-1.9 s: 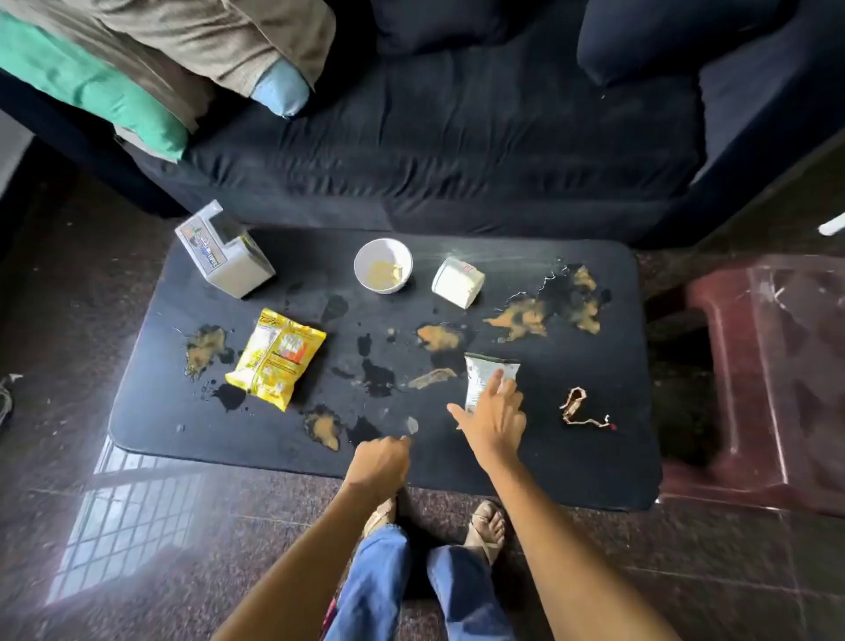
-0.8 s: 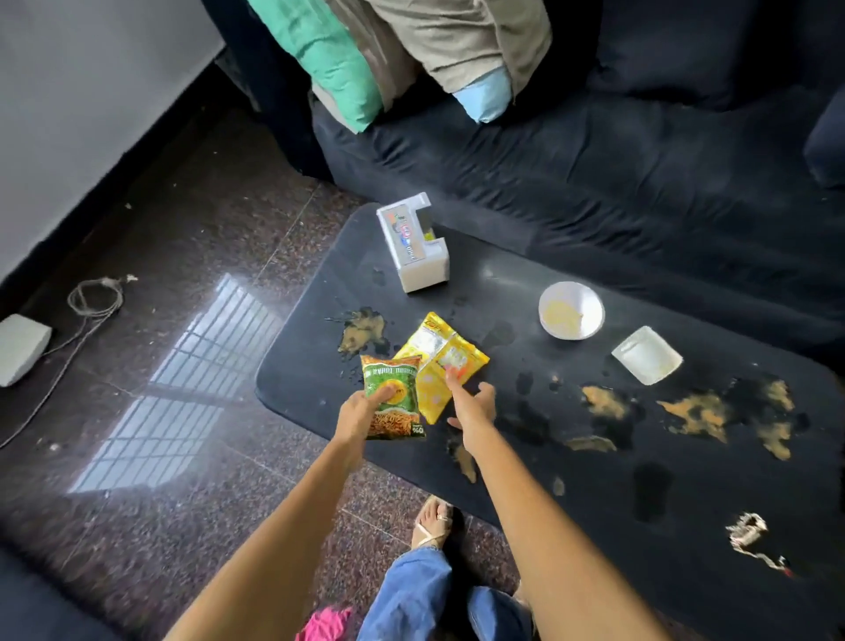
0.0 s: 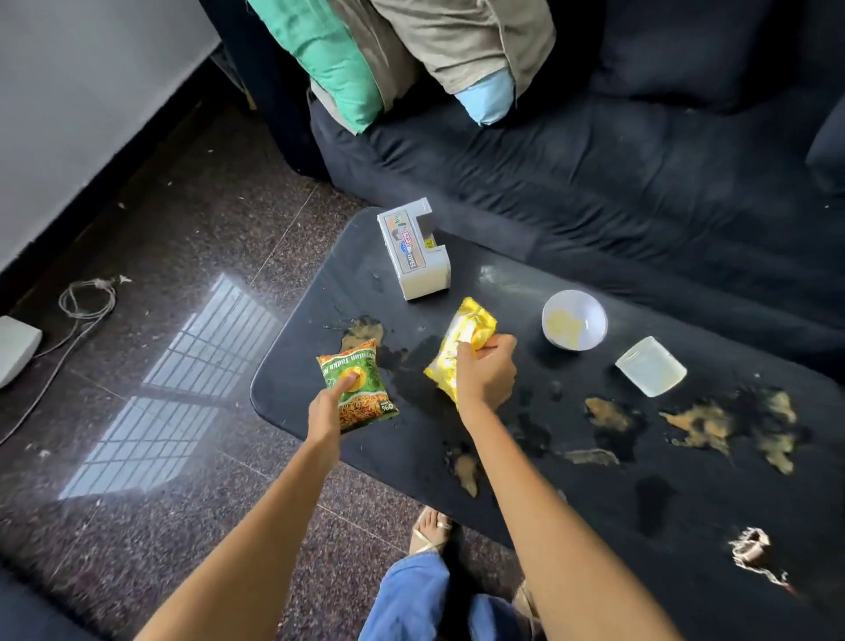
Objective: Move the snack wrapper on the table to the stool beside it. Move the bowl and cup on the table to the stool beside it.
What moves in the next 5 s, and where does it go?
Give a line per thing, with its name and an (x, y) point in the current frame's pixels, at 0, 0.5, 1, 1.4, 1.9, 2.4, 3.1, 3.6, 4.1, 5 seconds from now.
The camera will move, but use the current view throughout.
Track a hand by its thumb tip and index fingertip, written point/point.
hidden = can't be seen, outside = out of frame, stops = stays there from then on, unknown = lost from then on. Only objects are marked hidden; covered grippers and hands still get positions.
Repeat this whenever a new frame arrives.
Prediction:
green snack packet: (357, 389) (371, 387) (417, 394) (648, 425) outside outside outside outside stops
yellow snack packet: (459, 346) (466, 359) (471, 368) (612, 415) outside outside outside outside stops
left hand: (357, 376)/(359, 387) (374, 374)/(372, 386) (424, 381)/(408, 388) (650, 421)/(622, 416) outside outside outside outside (615, 439)/(601, 451) (541, 328)/(539, 328)
right hand: (467, 344)/(482, 347) (499, 360)/(505, 352) (493, 374)/(503, 386) (638, 455)/(641, 439) outside outside outside outside (717, 452)/(730, 431) (629, 370)/(663, 350)

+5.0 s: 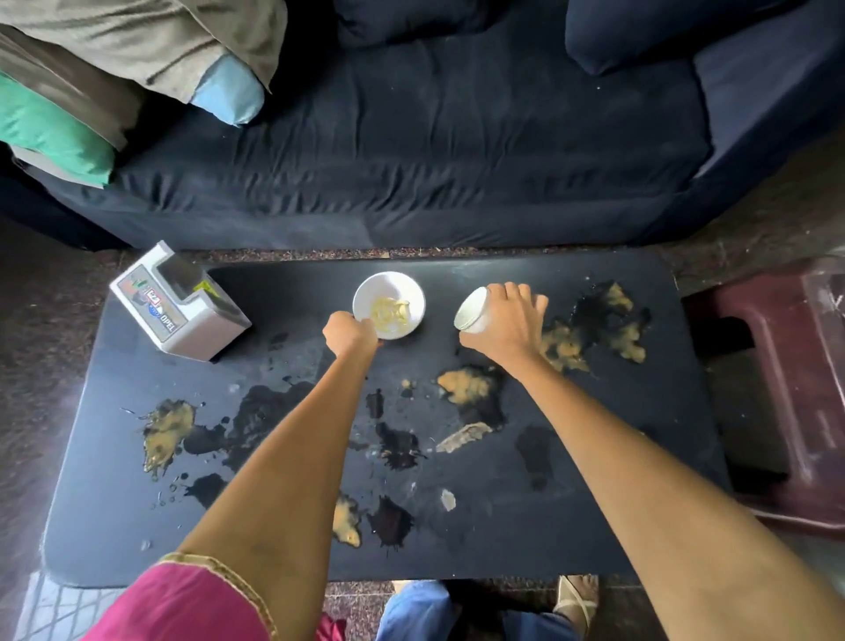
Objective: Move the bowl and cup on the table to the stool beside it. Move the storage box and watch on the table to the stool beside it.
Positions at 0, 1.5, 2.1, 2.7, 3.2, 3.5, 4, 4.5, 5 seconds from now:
white bowl: (388, 305) outside stops
white cup: (478, 311) outside outside stops
grey-white storage box: (180, 304) (180, 304) (180, 304) (180, 304) (166, 293) (174, 295) (314, 252) (755, 287) outside
metal wristwatch: (638, 451) (638, 451) (638, 451) (620, 436) (447, 352) (416, 357) (485, 369) outside outside
left hand: (362, 328)/(364, 327) outside (539, 384)/(546, 404) (244, 397)/(261, 419) (225, 324)/(210, 276) (179, 336)/(198, 307) (297, 299)/(300, 275) (765, 341)/(751, 326) outside
right hand: (463, 332)/(488, 297) outside (663, 379)/(671, 359) (611, 458)/(637, 435) (454, 370)/(461, 337) (423, 354)/(434, 330) (497, 363)/(500, 343) outside outside

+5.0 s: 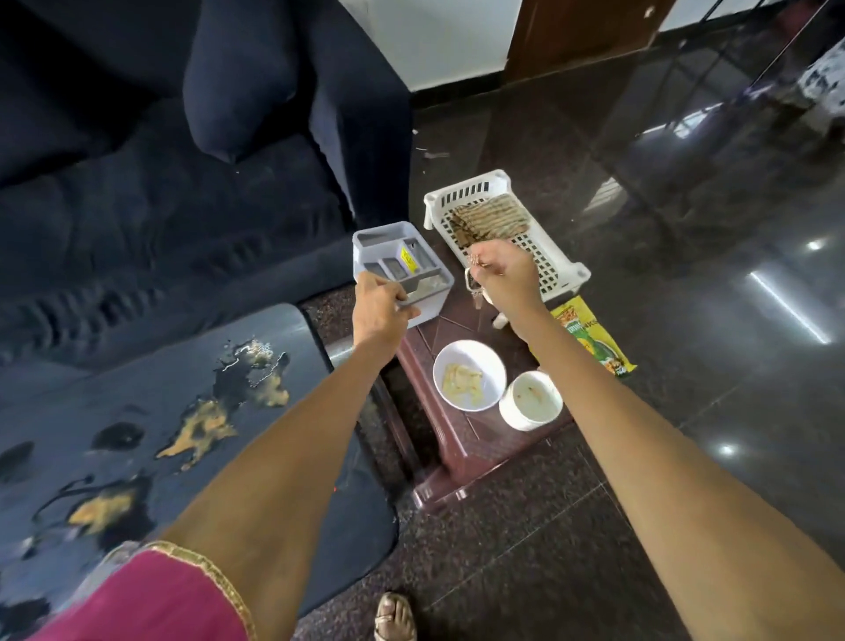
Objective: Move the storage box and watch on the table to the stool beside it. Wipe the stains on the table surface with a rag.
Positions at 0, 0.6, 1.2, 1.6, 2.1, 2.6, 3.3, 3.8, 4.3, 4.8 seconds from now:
grey-white storage box: (403, 271) (422, 271) (438, 284) stops
metal wristwatch: (473, 284) (492, 343) (482, 332) (488, 339) stops
brown rag: (486, 221) (486, 221) (486, 221) (486, 221) (486, 221) (487, 230) (497, 184) (303, 296) (336, 433) (291, 506)
left hand: (411, 308)/(402, 301) (431, 323)/(426, 306) (433, 354)/(425, 302) (401, 372)/(389, 334) (419, 253)/(389, 232) (436, 234)/(415, 217) (396, 211)/(381, 205) (239, 327)/(232, 327) (127, 536)/(130, 519) (171, 573)/(179, 476)
right hand: (478, 269)/(472, 251) (491, 337)/(473, 329) (500, 342)/(491, 341) (494, 339)/(486, 314) (508, 273)/(501, 249) (491, 242)/(490, 219) (498, 177)/(490, 183) (271, 279)/(250, 285) (269, 496)/(288, 477) (259, 559)/(232, 532)

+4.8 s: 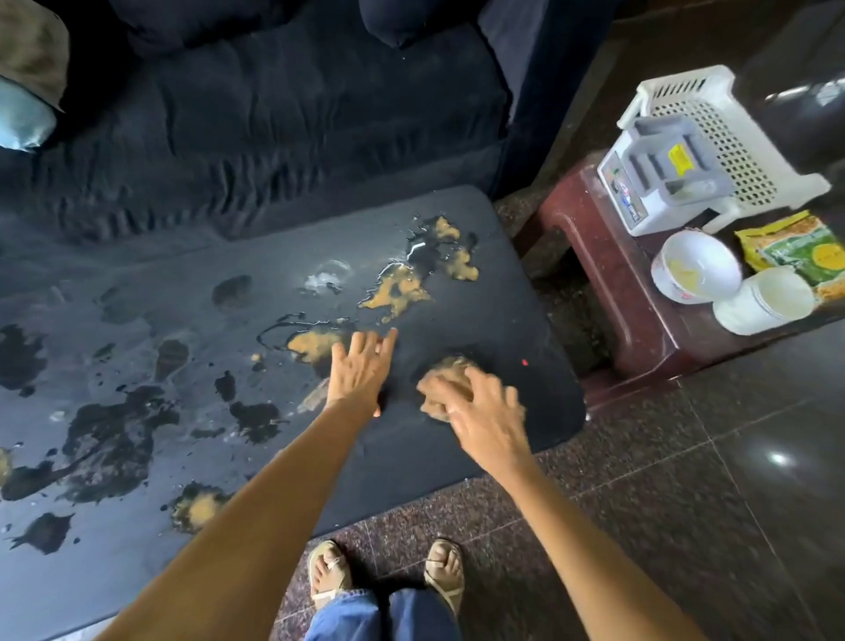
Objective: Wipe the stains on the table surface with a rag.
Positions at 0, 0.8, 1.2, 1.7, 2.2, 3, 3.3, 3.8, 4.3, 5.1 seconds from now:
brown rag: (449, 386) (540, 381) (531, 349) (530, 336) (501, 278) (378, 241) (465, 196) (479, 195) (496, 232) (413, 209)
left hand: (376, 408)/(388, 323) (375, 409)/(394, 301) (377, 407)/(389, 298) (379, 390)/(362, 291) (331, 241)/(312, 233) (315, 219)/(309, 221) (315, 226)/(304, 221) (316, 232)/(310, 229) (316, 241)/(319, 233) (290, 249)/(300, 231)
right hand: (456, 411)/(439, 381) (528, 391)/(537, 366) (523, 374)/(525, 335) (514, 363)/(530, 325) (491, 304)/(509, 268) (399, 266)/(370, 241) (457, 213)/(473, 192) (471, 218)/(482, 181) (498, 266)/(492, 230) (408, 236)/(415, 201)

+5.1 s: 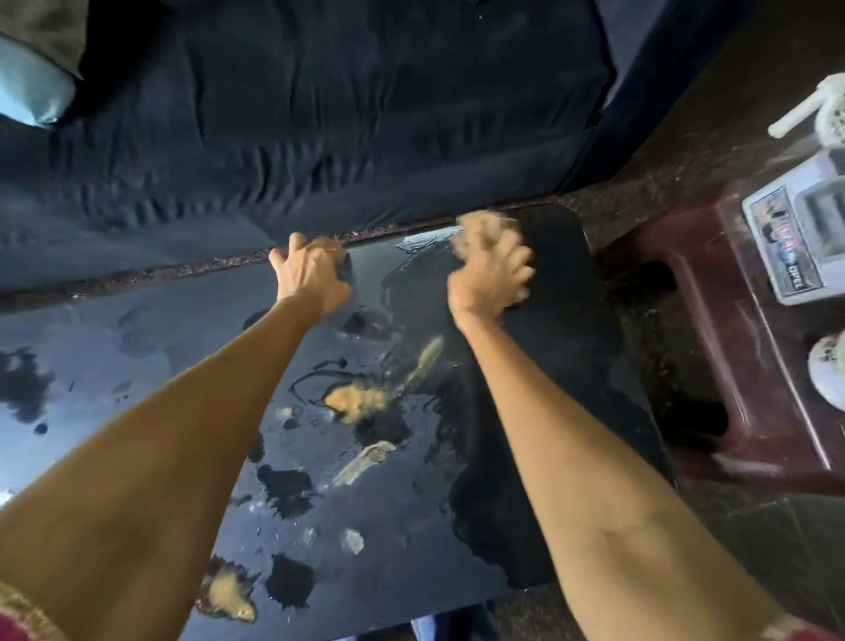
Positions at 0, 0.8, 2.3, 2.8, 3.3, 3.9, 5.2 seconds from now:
brown rag: (483, 238) (266, 287) (260, 484) (375, 477) (517, 519) (349, 573) (12, 565)
left hand: (330, 280)/(342, 254) (216, 298)/(230, 259) (226, 369)/(239, 335) (206, 430)/(212, 388) (171, 476)/(179, 426) (74, 524)/(91, 469) outside
right hand: (473, 269)/(486, 224) (283, 326)/(269, 278) (293, 536)/(250, 488) (357, 521)/(378, 467) (511, 564)/(519, 509) (358, 614)/(343, 568) (73, 578)/(8, 569)

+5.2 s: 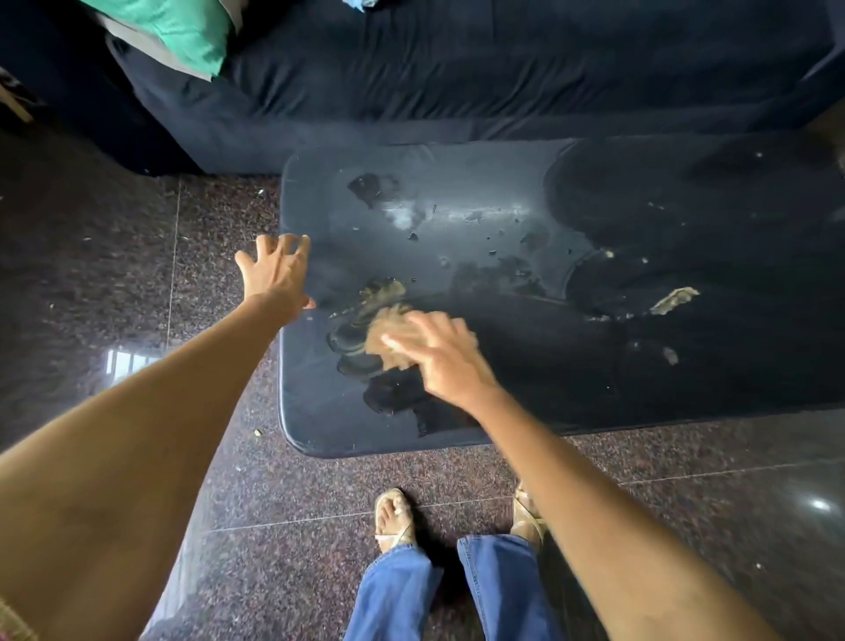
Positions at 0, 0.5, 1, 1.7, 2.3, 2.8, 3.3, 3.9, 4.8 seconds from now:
brown rag: (393, 336) (415, 306) (504, 283) (500, 268) (478, 246) (521, 206) (509, 177) (488, 147) (401, 153)
left hand: (314, 300)/(303, 232) (322, 294)/(305, 224) (390, 251)/(374, 223) (488, 198)/(473, 175) (437, 195)/(424, 177) (356, 208)/(333, 164) (310, 225)/(285, 141) (304, 226)/(301, 136) (307, 231)/(279, 150)
right hand: (437, 355)/(394, 337) (433, 347)/(405, 305) (504, 327)/(495, 281) (523, 313)/(494, 274) (480, 287)/(471, 241) (505, 231)/(520, 191) (505, 203)/(509, 170) (484, 167)/(489, 145) (409, 185)/(402, 150)

